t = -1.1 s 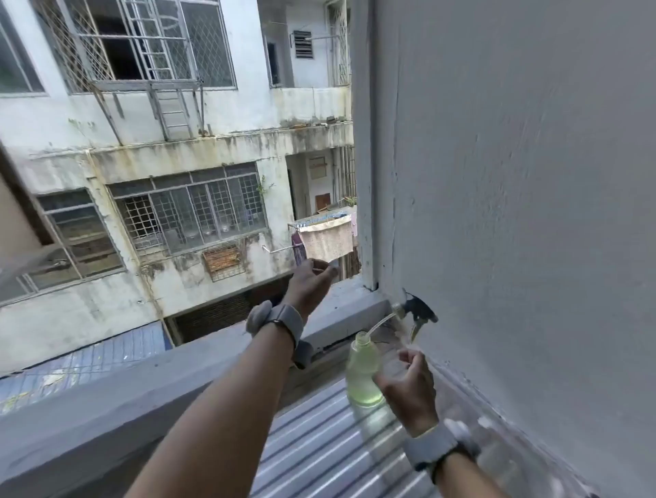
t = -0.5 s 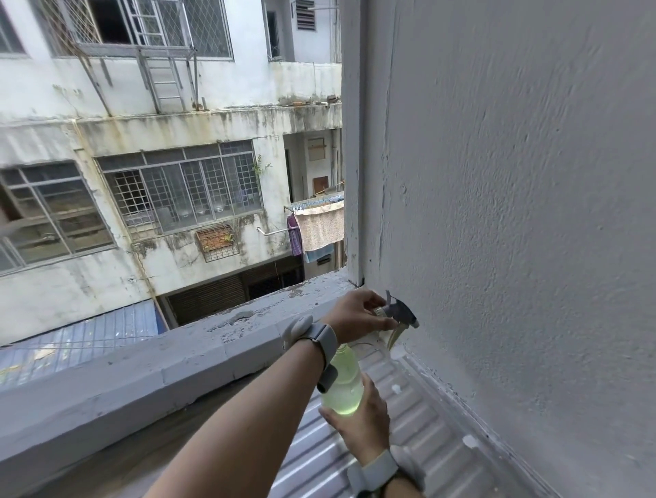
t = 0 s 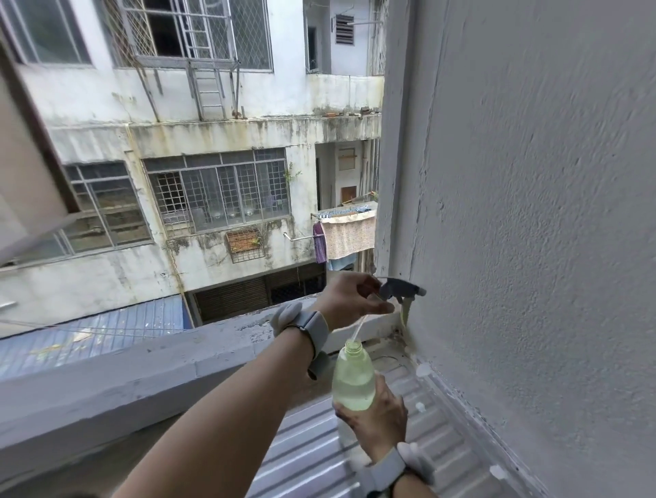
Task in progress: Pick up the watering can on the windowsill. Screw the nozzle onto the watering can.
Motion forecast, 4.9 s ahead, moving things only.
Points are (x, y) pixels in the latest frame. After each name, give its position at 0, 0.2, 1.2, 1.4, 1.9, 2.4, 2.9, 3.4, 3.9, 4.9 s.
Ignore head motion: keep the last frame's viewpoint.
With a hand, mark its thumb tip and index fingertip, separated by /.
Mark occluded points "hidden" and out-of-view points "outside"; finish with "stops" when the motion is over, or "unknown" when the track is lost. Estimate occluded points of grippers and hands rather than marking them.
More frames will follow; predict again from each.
translucent green spray bottle: (354, 378) (314, 348) outside outside outside outside outside outside outside outside
black trigger spray nozzle: (398, 291) (343, 240) outside outside outside outside outside outside outside outside
left hand: (390, 310)/(382, 299) (335, 267)/(328, 254) outside outside outside outside outside outside outside outside
right hand: (330, 403)/(366, 375) (285, 381)/(324, 346) outside/(11, 298) outside/(9, 281) outside/(20, 270) outside outside outside/(0, 281) outside outside

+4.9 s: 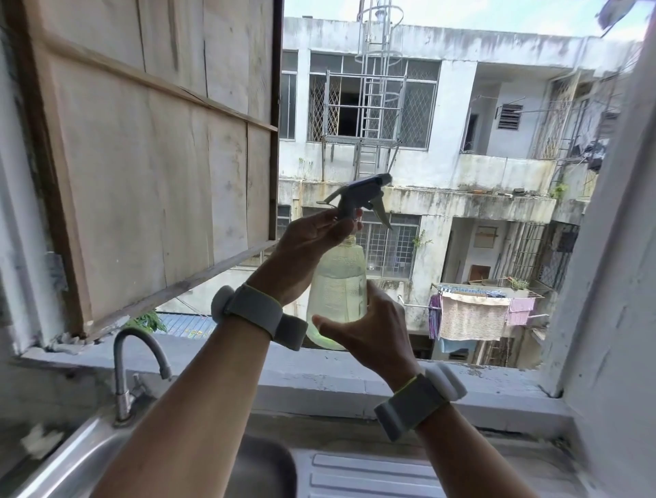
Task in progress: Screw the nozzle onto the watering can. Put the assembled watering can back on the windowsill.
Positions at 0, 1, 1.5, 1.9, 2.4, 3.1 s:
translucent green spray bottle: (338, 293) (353, 291) (360, 302) (356, 357) (350, 430) (346, 458)
black trigger spray nozzle: (361, 194) (375, 194) (382, 213) (374, 288) (364, 372) (360, 402)
left hand: (352, 230)/(356, 221) (370, 224)/(366, 220) (378, 237)/(373, 233) (370, 314)/(358, 307) (361, 393)/(357, 391) (356, 423)/(352, 421)
right hand: (313, 317)/(345, 288) (331, 311)/(361, 286) (336, 321)/(368, 297) (335, 376)/(362, 355) (329, 450)/(354, 427) (326, 484)/(349, 452)

